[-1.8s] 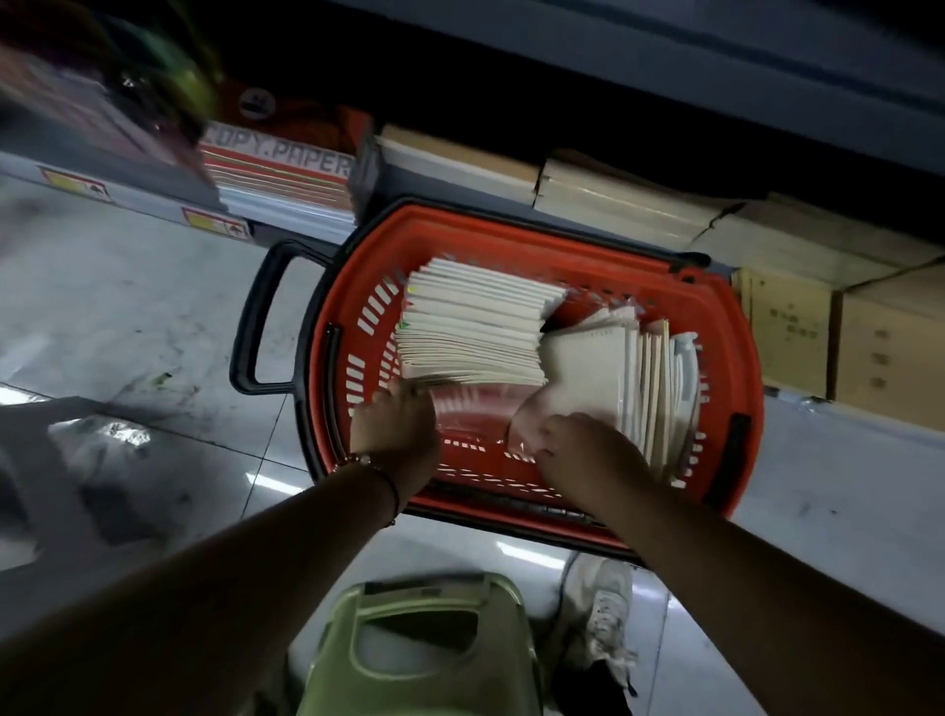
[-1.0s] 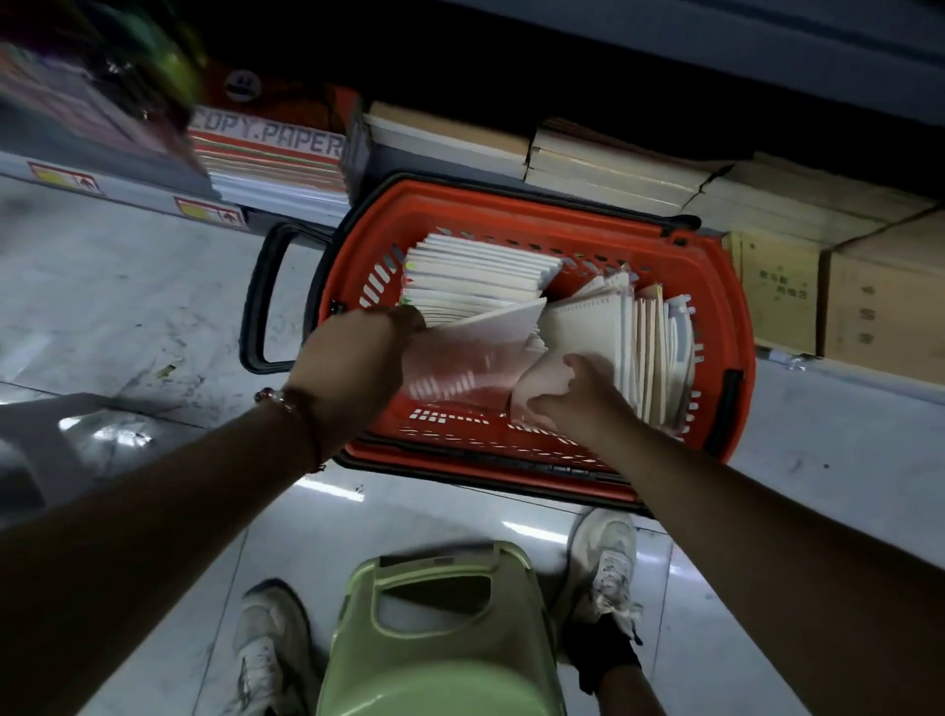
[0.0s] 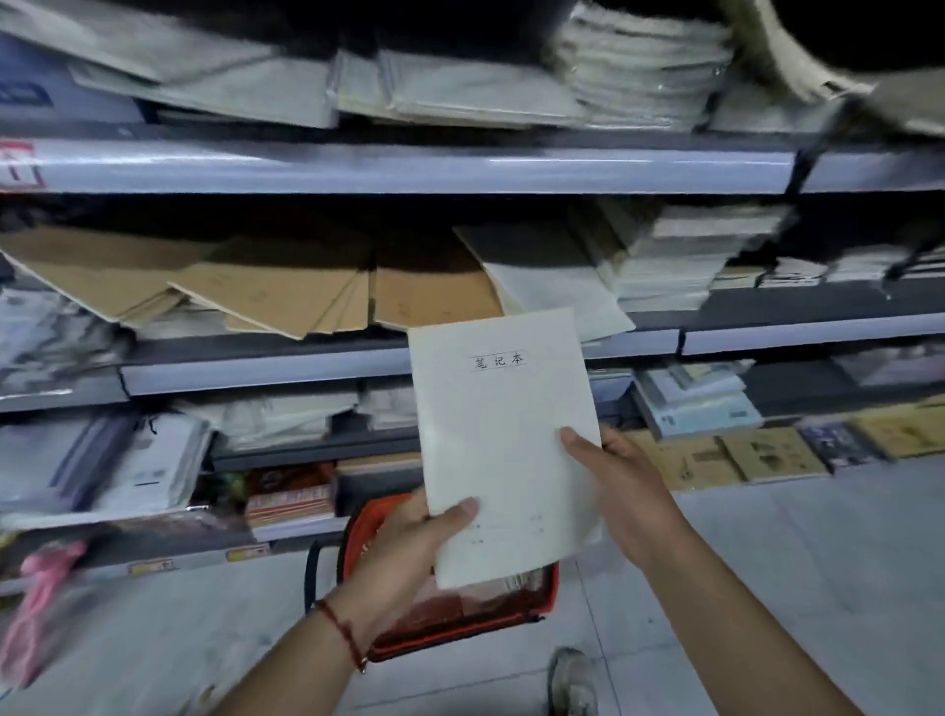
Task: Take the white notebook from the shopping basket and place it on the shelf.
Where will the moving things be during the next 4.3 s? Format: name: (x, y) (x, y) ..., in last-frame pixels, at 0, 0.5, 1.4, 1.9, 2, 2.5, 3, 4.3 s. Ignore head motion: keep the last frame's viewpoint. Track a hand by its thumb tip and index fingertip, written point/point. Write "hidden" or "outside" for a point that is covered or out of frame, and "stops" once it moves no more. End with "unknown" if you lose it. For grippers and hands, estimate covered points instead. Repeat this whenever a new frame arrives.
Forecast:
white notebook: (505, 443) (553, 271) (545, 267) (548, 271) (548, 271) hidden hidden hidden
white notebook: hidden (430, 582) (430, 582) (430, 582) (430, 582) (430, 582) (431, 581) (457, 515)
left hand: (479, 504)/(480, 486) (534, 279)/(524, 278) (531, 298)/(520, 274) (446, 478)/(440, 491) (418, 540)/(414, 541) (383, 617)/(384, 618) (400, 589)/(399, 574) (421, 509)/(422, 499)
right hand: (561, 434)/(553, 425) (604, 305)/(601, 294) (585, 299)/(587, 291) (513, 478)/(506, 478) (495, 539)/(490, 540) (465, 598)/(471, 582) (448, 591)/(452, 579) (490, 520)/(485, 511)

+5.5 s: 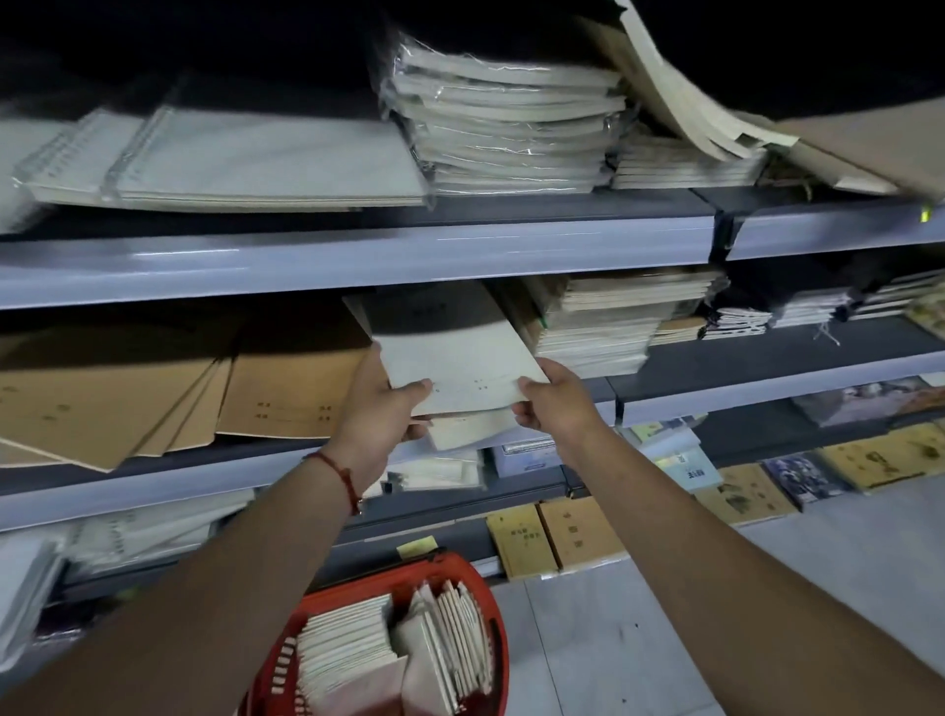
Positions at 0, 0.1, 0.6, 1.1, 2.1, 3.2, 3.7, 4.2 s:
white notebook: (365, 691) (365, 691) (365, 691) (365, 691) (358, 703) (352, 675) (361, 633) (415, 557)
left hand: (428, 377)/(411, 345) (423, 377)/(395, 334) (416, 388)/(408, 355) (320, 678)/(323, 650) outside/(325, 693) (320, 669)/(317, 673) (335, 681)/(343, 655) (384, 616)/(382, 587)
right hand: (525, 381)/(519, 366) (518, 375)/(524, 356) (502, 389)/(519, 359) (437, 627)/(436, 592) (401, 677)/(407, 665) (389, 627)/(388, 634) (417, 548)/(409, 554) (456, 584)/(457, 552)

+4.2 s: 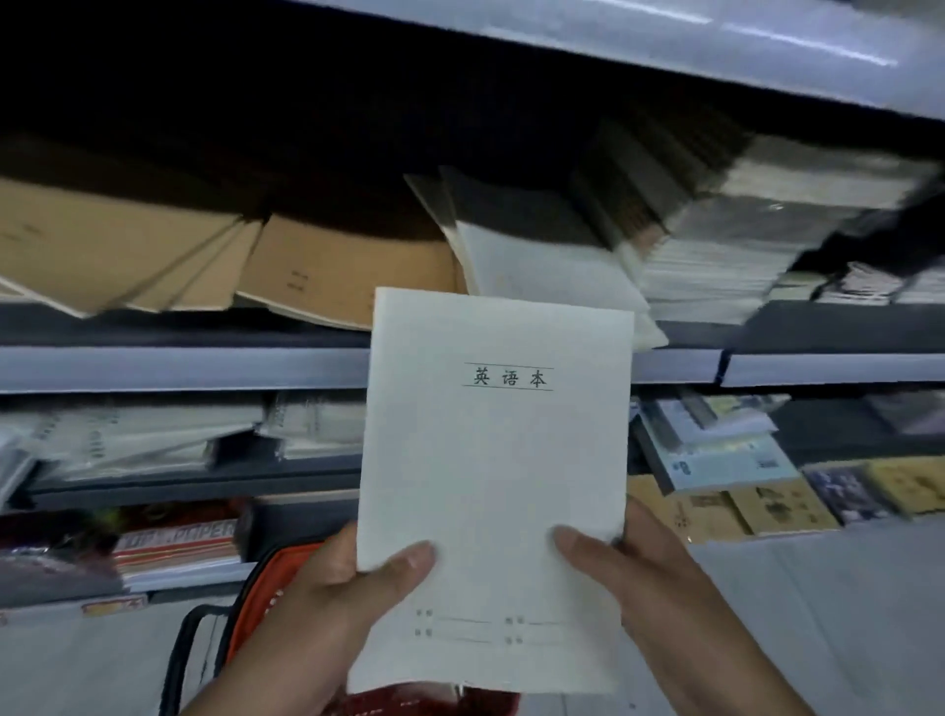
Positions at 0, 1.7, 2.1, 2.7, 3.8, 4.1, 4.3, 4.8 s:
white notebook: (495, 487) (547, 239) stops
white notebook: hidden (347, 662) (347, 662) (347, 662) (361, 662) (342, 666) (346, 679) (786, 601)
left hand: (450, 560)/(441, 524) (419, 462)/(405, 453) unknown
right hand: (551, 531)/(548, 491) (468, 470)/(442, 449) (405, 646)/(417, 594) (379, 679)/(385, 653) (390, 661)/(401, 627) (384, 671)/(386, 653) (430, 674)/(426, 635) (907, 541)/(845, 506)

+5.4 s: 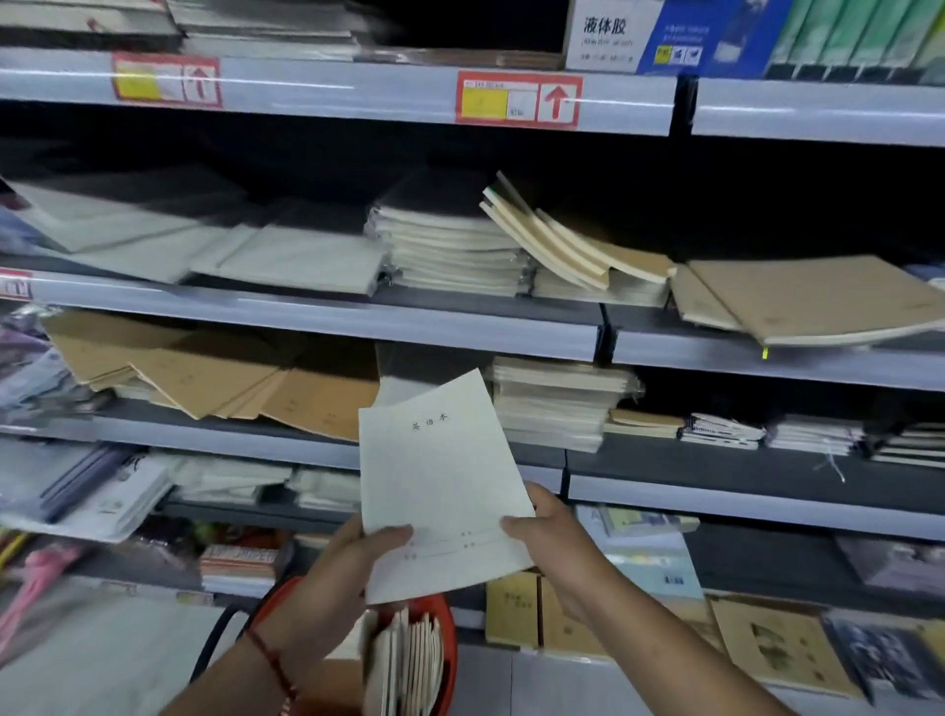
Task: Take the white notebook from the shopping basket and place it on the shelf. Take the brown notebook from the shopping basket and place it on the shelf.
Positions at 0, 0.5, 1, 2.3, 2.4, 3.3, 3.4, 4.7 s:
white notebook: (440, 490) (425, 425) (436, 426) hidden hidden hidden hidden (471, 411)
brown notebook: (334, 688) (334, 688) (334, 688) (334, 688) (334, 688) (334, 689) (334, 682) (275, 478)
left hand: (424, 529)/(419, 506) (392, 426)/(387, 412) (413, 410)/(406, 388) unknown
right hand: (506, 522)/(497, 489) (462, 437)/(461, 421) (474, 418)/(474, 407) (347, 671)/(351, 678) (343, 668)/(351, 675) (338, 685)/(365, 660) (343, 678)/(359, 659) (278, 462)/(298, 460)

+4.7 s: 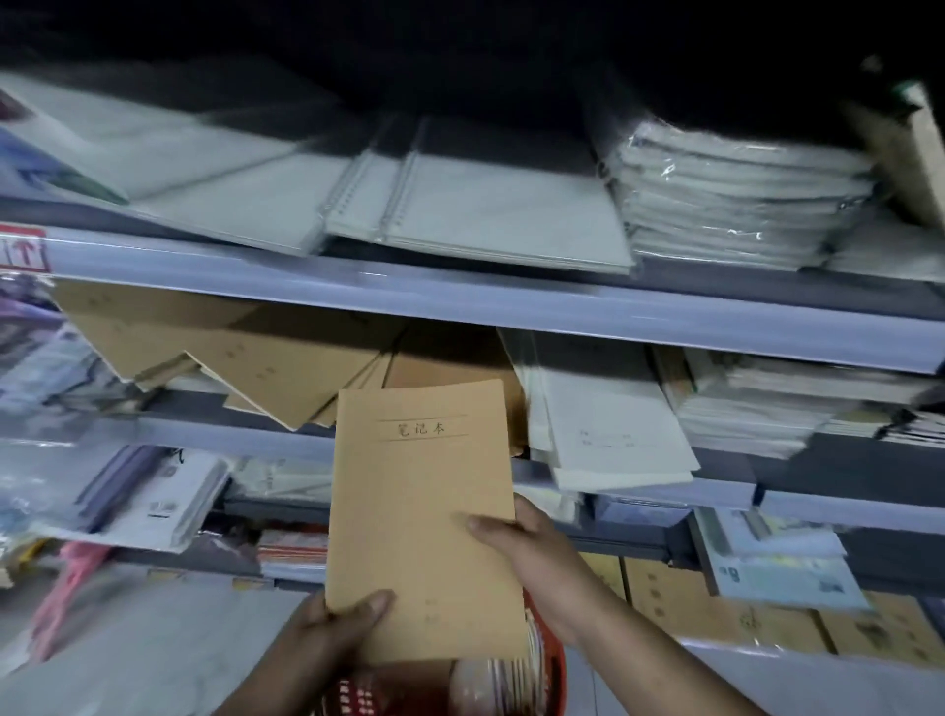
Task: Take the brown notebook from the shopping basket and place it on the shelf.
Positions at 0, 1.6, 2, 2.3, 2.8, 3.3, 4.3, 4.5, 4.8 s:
brown notebook: (425, 520) (453, 371) stops
brown notebook: hidden (409, 673) (409, 673) (409, 673) (409, 673) (412, 675) (409, 647) (413, 626) (429, 599)
left hand: (406, 606)/(393, 589) (375, 466)/(381, 451) unknown
right hand: (457, 517)/(463, 500) (435, 484)/(422, 453) (449, 685)/(451, 643) (450, 707)/(453, 672) (435, 673)/(442, 660) (434, 679)/(440, 660) (435, 652)/(433, 640) (444, 622)/(440, 609) (462, 587)/(460, 566)

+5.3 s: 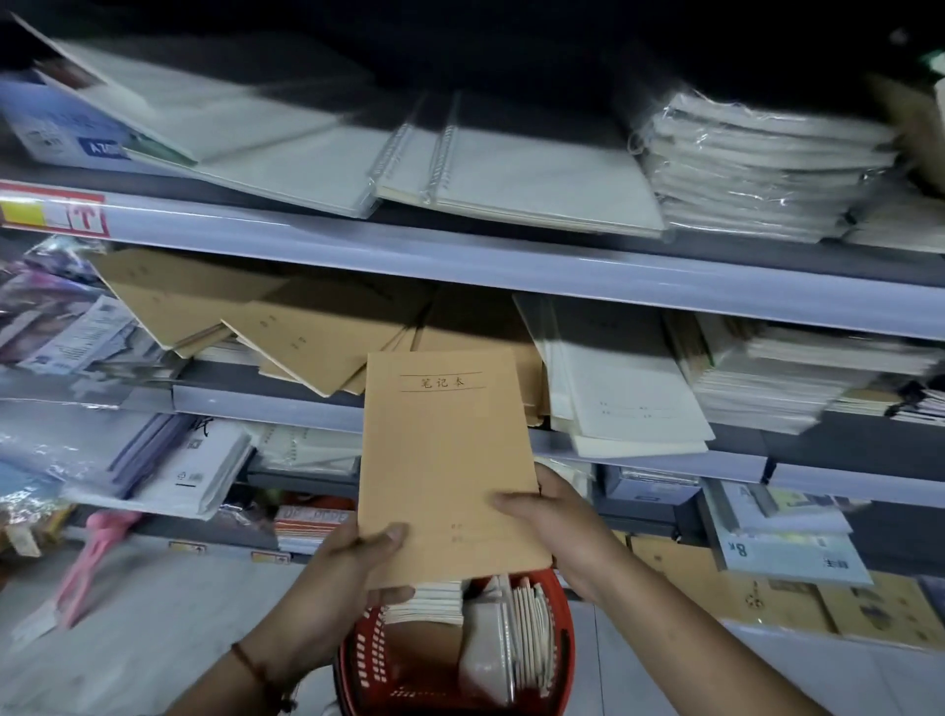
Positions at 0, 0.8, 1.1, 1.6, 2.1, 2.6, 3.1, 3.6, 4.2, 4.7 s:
brown notebook: (447, 465) (463, 341) (465, 343) (467, 346) (467, 346) hidden hidden hidden hidden hidden
brown notebook: (422, 651) (422, 651) (422, 651) (422, 651) (422, 651) (422, 651) (422, 651) (434, 650) (428, 646) (426, 592)
left hand: (404, 527)/(410, 512) (398, 347)/(408, 328) (410, 365)/(428, 342) (411, 462)/(410, 453) (361, 681)/(357, 668) (397, 640)/(394, 627) (392, 645)/(391, 619) (399, 655)/(408, 647) (391, 621)/(404, 618) (390, 596)/(400, 586)
right hand: (486, 494)/(488, 468) (501, 381)/(496, 363) (511, 401)/(502, 378) (454, 470)/(436, 455) (474, 664)/(481, 636) (453, 651)/(465, 635) (453, 658)/(460, 643) (450, 660)/(456, 645) (448, 649)/(460, 627) (445, 583)/(444, 578)

